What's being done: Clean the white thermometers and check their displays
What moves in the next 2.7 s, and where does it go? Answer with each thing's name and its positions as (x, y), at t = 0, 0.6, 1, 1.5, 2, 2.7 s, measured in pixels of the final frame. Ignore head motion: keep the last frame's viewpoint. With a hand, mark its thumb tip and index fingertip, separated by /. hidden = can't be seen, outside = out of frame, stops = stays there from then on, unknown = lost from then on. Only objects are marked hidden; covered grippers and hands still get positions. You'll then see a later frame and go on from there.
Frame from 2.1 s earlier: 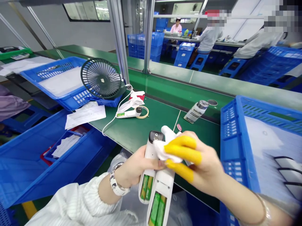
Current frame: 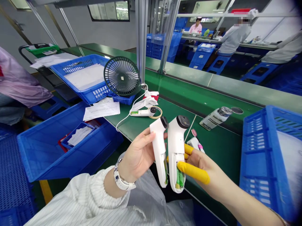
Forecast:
white infrared thermometer: (159, 151) (152, 162) (153, 163) (153, 159) (160, 158) (152, 144)
white infrared thermometer: (177, 153) (174, 164) (178, 163) (175, 141) (206, 142) (185, 169)
white cleaning cloth: (185, 149) (185, 149) (185, 149) (194, 165) (170, 141) (167, 161)
left hand: (156, 131)/(162, 126) (156, 132)/(157, 119) (156, 132)/(158, 120) (156, 130)/(157, 119) (163, 131)/(158, 121) (150, 117)/(152, 107)
right hand: (176, 163)/(166, 143) (176, 177)/(162, 155) (183, 173)/(166, 156) (181, 149)/(180, 147) (181, 157)/(178, 150) (185, 171)/(177, 170)

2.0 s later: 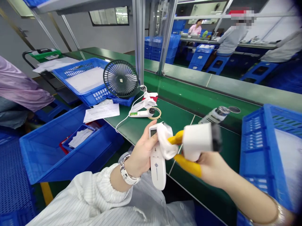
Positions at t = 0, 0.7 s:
white infrared thermometer: (157, 157) (149, 144)
white infrared thermometer: (201, 141) (181, 167)
white cleaning cloth: (167, 141) (164, 160)
left hand: (160, 131)/(156, 121) (147, 117)/(149, 108)
right hand: (177, 156)/(174, 149) (181, 169)/(174, 168)

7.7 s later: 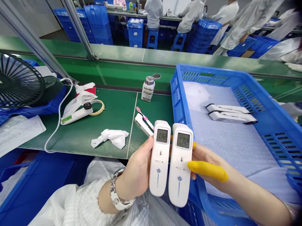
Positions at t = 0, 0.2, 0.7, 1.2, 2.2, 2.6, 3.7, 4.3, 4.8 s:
white infrared thermometer: (159, 158) (163, 156) (160, 156) (159, 151) (163, 158) (162, 163) (160, 163) (160, 167) (143, 166)
white infrared thermometer: (181, 164) (183, 164) (181, 164) (173, 160) (175, 160) (181, 175) (178, 166) (179, 172) (159, 167)
left hand: (156, 135)/(173, 136) (176, 161)/(172, 139) (177, 162)/(168, 141) (156, 138)/(162, 129) (169, 153)/(165, 136) (173, 165)/(171, 142) (169, 168)/(168, 151) (170, 166)/(168, 150) (159, 176)/(152, 148)
right hand: (186, 163)/(174, 151) (181, 163)/(173, 150) (193, 145)/(184, 159) (180, 154)/(172, 146) (177, 157)/(173, 153) (181, 167)/(184, 173) (179, 165)/(177, 152) (180, 163)/(175, 154) (175, 140)/(168, 138)

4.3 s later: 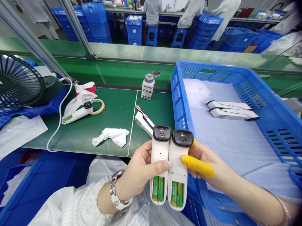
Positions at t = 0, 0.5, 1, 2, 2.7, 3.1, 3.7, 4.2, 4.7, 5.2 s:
white infrared thermometer: (160, 164) (143, 163) (97, 176) (112, 151) (104, 153) (101, 153) (103, 149) (102, 146) (99, 148) (91, 151)
white infrared thermometer: (179, 168) (160, 164) (114, 174) (122, 154) (116, 159) (114, 157) (112, 153) (111, 152) (111, 152) (104, 153)
white cleaning cloth: (112, 137) (112, 137) (102, 137) (114, 110) (113, 114) (119, 111) (115, 148) (108, 131) (117, 122) (122, 124)
left hand: (171, 163)/(168, 147) (159, 173)/(152, 146) (111, 182)/(108, 153) (121, 158)/(119, 140) (116, 161)/(114, 138) (114, 159)/(111, 138) (113, 155)/(110, 136) (113, 151)/(110, 133) (112, 154)/(109, 134) (104, 155)/(100, 137)
right hand: (180, 160)/(176, 151) (175, 137)/(168, 135) (113, 141)/(117, 140) (120, 112)/(112, 105) (121, 117)/(107, 110) (123, 120)/(109, 122) (115, 139)/(104, 141) (115, 137)/(109, 139) (125, 121)/(115, 118) (125, 118)/(119, 114)

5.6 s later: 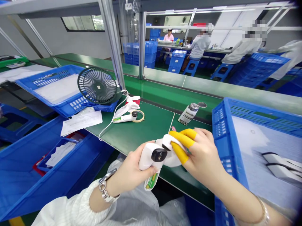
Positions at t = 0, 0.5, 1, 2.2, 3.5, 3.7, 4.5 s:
white infrared thermometer: (149, 158) (140, 158) (140, 159) (140, 160) (139, 158) (138, 155) (137, 149)
white infrared thermometer: (157, 166) (153, 161) (153, 160) (153, 156) (151, 157) (151, 153) (159, 147)
white cleaning cloth: (172, 149) (172, 141) (161, 158) (149, 190) (148, 157) stops
left hand: (157, 168)/(154, 143) (154, 160)/(151, 145) (155, 161)/(151, 143) (151, 161)/(157, 151) (152, 157)/(148, 144) (151, 152)/(147, 141) (133, 134)/(143, 137)
right hand: (174, 142)/(170, 136) (179, 141)/(175, 135) (162, 161)/(158, 161) (157, 197)/(149, 194) (167, 146)/(167, 126) (157, 154)/(154, 143) (157, 151)/(151, 140)

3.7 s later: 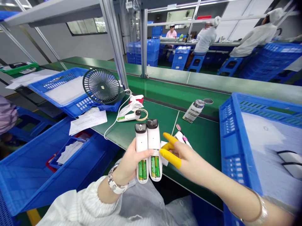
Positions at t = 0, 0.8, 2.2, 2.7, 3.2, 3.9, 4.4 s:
white infrared thermometer: (142, 153) (141, 146) (143, 150) (137, 151) (129, 141) (146, 160) (149, 159)
white infrared thermometer: (154, 150) (162, 144) (155, 149) (147, 146) (136, 147) (158, 155) (162, 159)
white cleaning cloth: (165, 154) (165, 154) (165, 154) (165, 154) (160, 151) (167, 145) (172, 146)
left hand: (155, 150)/(151, 138) (136, 132)/(147, 134) (155, 146)/(144, 126) (147, 144)/(142, 130) (132, 141)/(146, 136) (159, 158)/(149, 132) (162, 163)/(150, 133)
right hand: (161, 152)/(158, 141) (161, 148)/(155, 138) (151, 164)/(150, 144) (157, 156)/(159, 155) (168, 151)/(167, 155) (172, 144)/(164, 140) (175, 136)/(171, 134)

